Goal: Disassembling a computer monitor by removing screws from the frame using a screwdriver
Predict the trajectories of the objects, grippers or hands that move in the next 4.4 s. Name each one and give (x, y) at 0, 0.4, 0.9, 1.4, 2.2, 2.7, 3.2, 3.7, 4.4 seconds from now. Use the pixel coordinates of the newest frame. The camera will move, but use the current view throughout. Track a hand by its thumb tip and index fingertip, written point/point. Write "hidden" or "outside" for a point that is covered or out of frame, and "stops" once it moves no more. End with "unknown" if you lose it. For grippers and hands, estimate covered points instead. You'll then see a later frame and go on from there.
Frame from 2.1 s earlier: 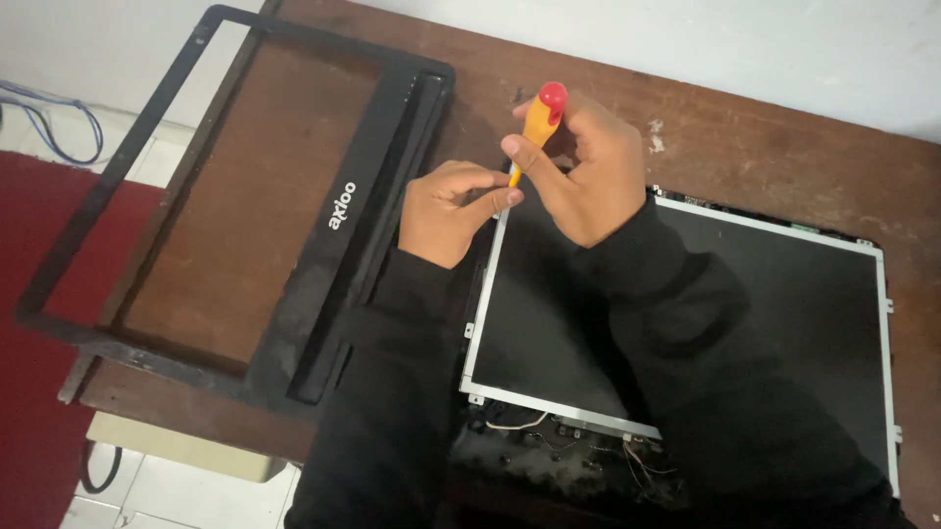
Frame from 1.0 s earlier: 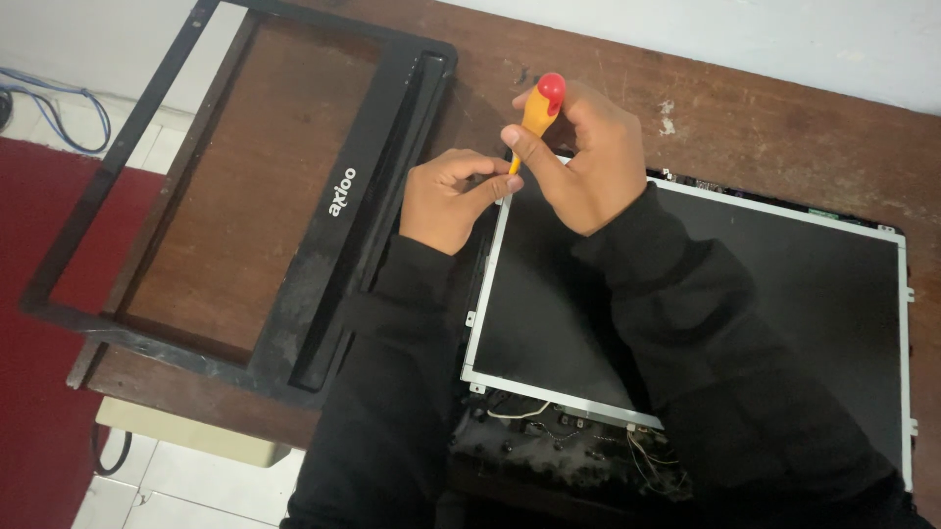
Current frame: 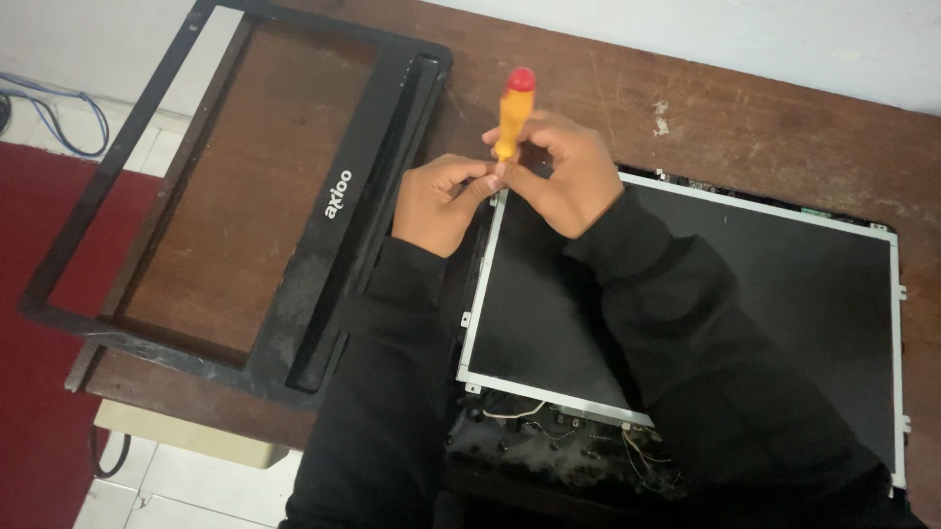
yellow screwdriver with red cap: (513, 118) (499, 120) (501, 120) (508, 125) (515, 123) (492, 113) (502, 125) (494, 119) (500, 131)
right hand: (492, 163)/(494, 138) (488, 167)/(506, 171) (476, 173)/(504, 169) (486, 171)/(511, 170) (490, 169)/(509, 166) (483, 163)/(492, 168) (481, 169)/(510, 168) (486, 168)/(500, 168) (473, 169)/(511, 171)

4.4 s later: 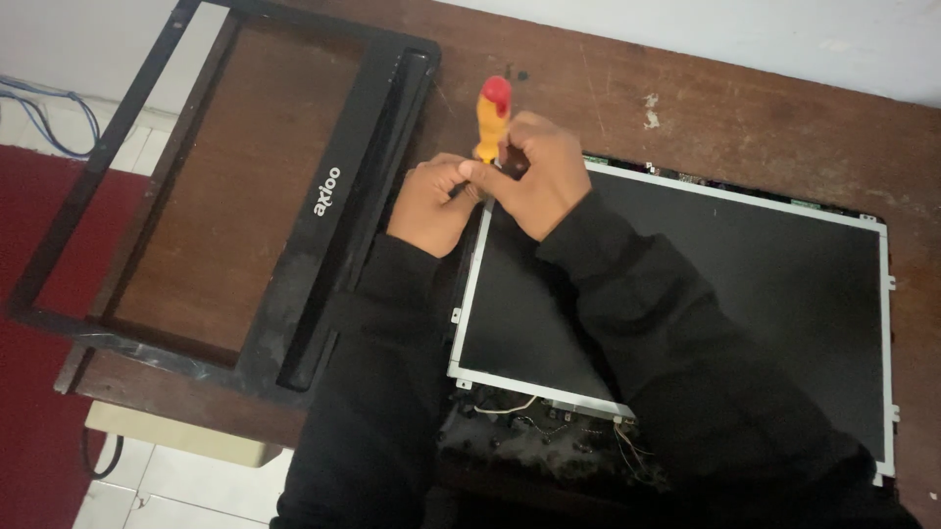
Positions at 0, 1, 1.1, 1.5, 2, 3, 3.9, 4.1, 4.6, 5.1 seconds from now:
yellow screwdriver with red cap: (491, 125) (500, 125) (497, 125) (495, 136) outside outside outside (811, 307) (706, 274) (773, 254)
opened monitor with exposed LCD panel: (675, 316) (675, 316) (675, 316) (675, 316) (676, 328) (679, 333) (732, 320) (762, 316) stops
tiny black screw: hidden hidden hidden hidden hidden hidden hidden hidden (648, 265) (607, 213)
left hand: (483, 171)/(493, 180) (492, 184)/(503, 179) (493, 186)/(502, 180) (490, 187)/(501, 185) (480, 164)/(490, 130) (546, 195)/(542, 136) (582, 197)/(557, 149) (627, 238)/(626, 212) (648, 260)/(651, 255) (609, 223)/(609, 206)
right hand: (465, 164)/(503, 165) (480, 145)/(470, 104) (475, 145)/(468, 141) (463, 151)/(483, 143) (883, 97)/(903, 88) outside outside (753, 298)/(743, 290) (644, 274)/(639, 272) (775, 242)/(713, 244)

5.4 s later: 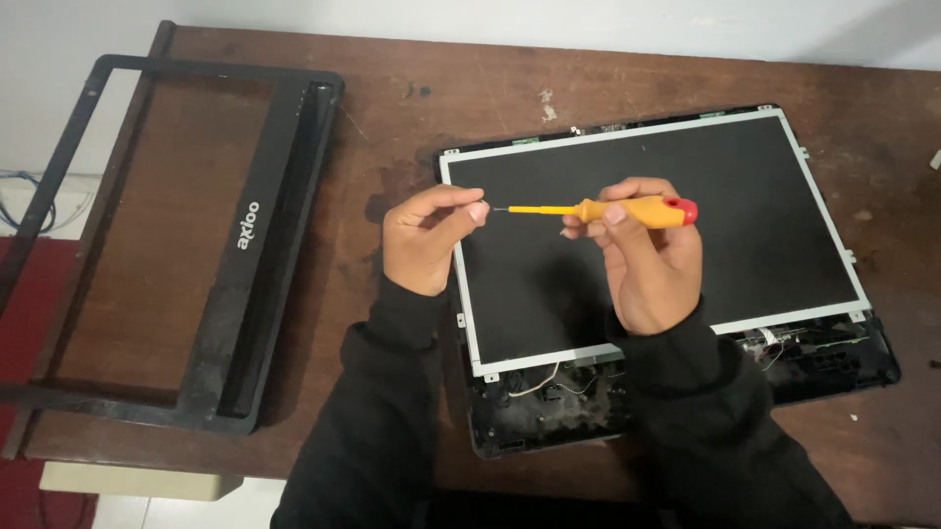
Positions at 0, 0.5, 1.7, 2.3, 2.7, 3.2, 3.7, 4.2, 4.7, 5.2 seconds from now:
yellow screwdriver with red cap: (620, 212) (622, 215) (617, 203) (615, 205) (612, 206) (613, 209) (513, 279) (511, 277) (499, 280) (479, 282)
tiny black screw: (487, 206) (493, 210) (497, 201) (500, 206) (499, 207) (497, 215) (452, 318) (449, 322) (453, 321) hidden
left hand: (486, 209)/(479, 191) (487, 214)/(486, 197) (470, 204)/(470, 164) (497, 213)/(496, 193) (500, 217)/(494, 192) (479, 213)/(480, 177) (427, 181)/(444, 161) (424, 176)/(448, 158) (454, 247)/(474, 244) (482, 310)/(471, 295)
right hand: (611, 207)/(612, 196) (611, 212)/(624, 202) (613, 204)/(633, 180) (609, 205)/(628, 183) (606, 205)/(625, 183) (609, 208)/(622, 190) (487, 283)/(498, 274) (495, 280)/(502, 268) (470, 293)/(486, 274) (450, 305)/(470, 289)

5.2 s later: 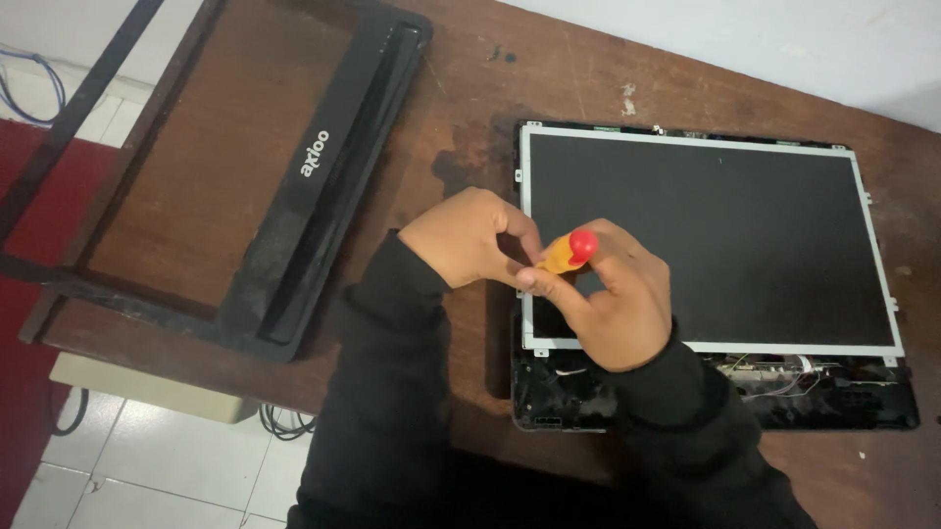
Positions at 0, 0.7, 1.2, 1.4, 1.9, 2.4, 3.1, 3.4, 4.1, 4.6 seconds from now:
yellow screwdriver with red cap: (560, 256) (554, 245) (541, 254) (537, 253) (552, 254) (542, 245) (555, 252) (547, 252) (548, 250) (546, 261)
left hand: (555, 284)/(541, 268) (541, 297)/(539, 268) (544, 292)/(547, 272) (530, 289)/(546, 260) (536, 305)/(539, 265) (533, 284)/(544, 235) (528, 291)/(532, 272) (533, 297)/(542, 273) (539, 293)/(537, 276) (532, 295)/(534, 277)
right hand: (524, 273)/(549, 261) (514, 262)/(560, 259) (520, 281)/(530, 263) (528, 277)/(537, 269) (514, 282)/(539, 266) (523, 274)/(550, 278) (522, 278)/(536, 277) (520, 276)/(550, 278) (515, 281)/(530, 273) (511, 287)/(537, 274)

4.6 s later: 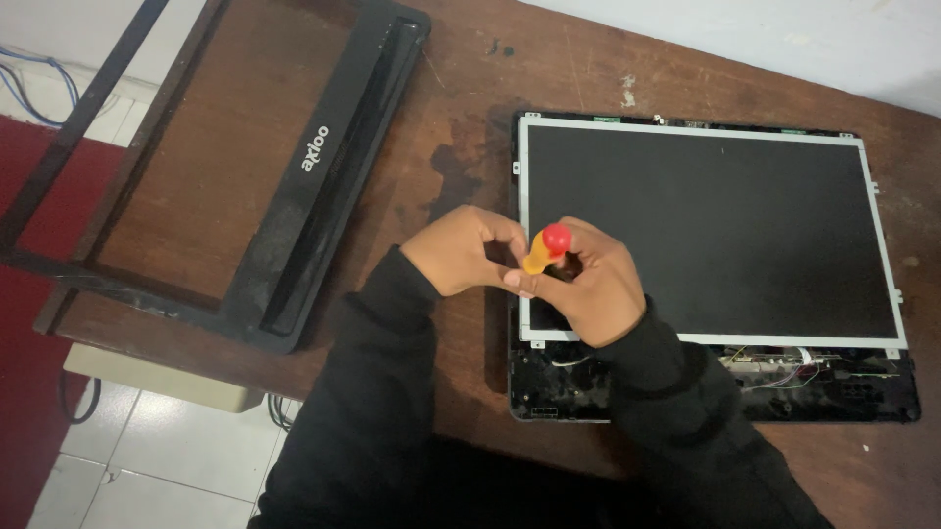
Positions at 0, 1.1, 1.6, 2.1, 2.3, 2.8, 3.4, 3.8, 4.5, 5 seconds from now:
yellow screwdriver with red cap: (543, 254) (542, 243) (543, 250) (537, 253) (563, 248) outside outside outside outside (920, 244)
left hand: (529, 288)/(531, 270) (533, 280)/(534, 273) (534, 281)/(533, 272) (526, 281)/(527, 266) (518, 247)/(519, 224) (490, 268)/(478, 262) (472, 223)/(459, 192) (473, 228)/(458, 194) (466, 232)/(447, 206) (850, 273)/(866, 260)
right hand: (508, 280)/(534, 266) (499, 270)/(529, 255) (511, 273)/(524, 262) (508, 272)/(522, 265) (527, 265)/(542, 263) outside outside/(940, 392) (920, 358)/(922, 361) outside (878, 241)/(865, 242)

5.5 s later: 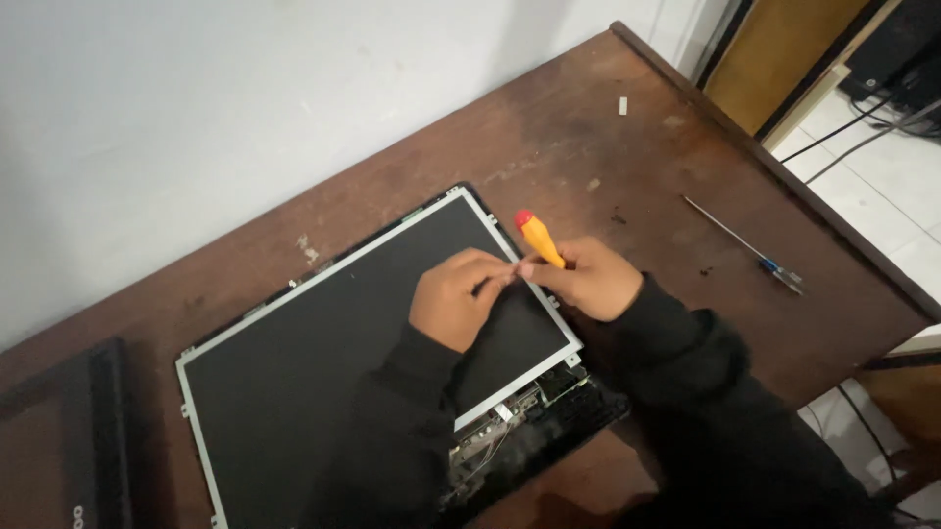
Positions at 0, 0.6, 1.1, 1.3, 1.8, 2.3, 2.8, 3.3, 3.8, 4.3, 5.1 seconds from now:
yellow screwdriver with red cap: (545, 247) (593, 202) (568, 250) (574, 250) (570, 249) (571, 248) (569, 234) (575, 229) stops
tiny black screw: (518, 269) (472, 246) (473, 241) (471, 242) (472, 243) (475, 245) (476, 243) (481, 243) (485, 247) stops
left hand: (512, 276)/(517, 274) (466, 246)/(467, 238) (464, 248)/(460, 230) (461, 248)/(451, 224) (465, 250)/(449, 225) (467, 250)/(454, 227) (468, 250)/(458, 229) (483, 256)/(475, 229) (484, 254)/(484, 242) (497, 270)/(485, 232) (492, 254)/(488, 243)
right hand: (521, 268)/(530, 281) (581, 207)/(569, 199) (544, 260)/(556, 245) (546, 261)/(557, 245) (545, 260)/(558, 240) (545, 259)/(557, 238) (546, 246)/(568, 220) (549, 239)/(574, 212) stops

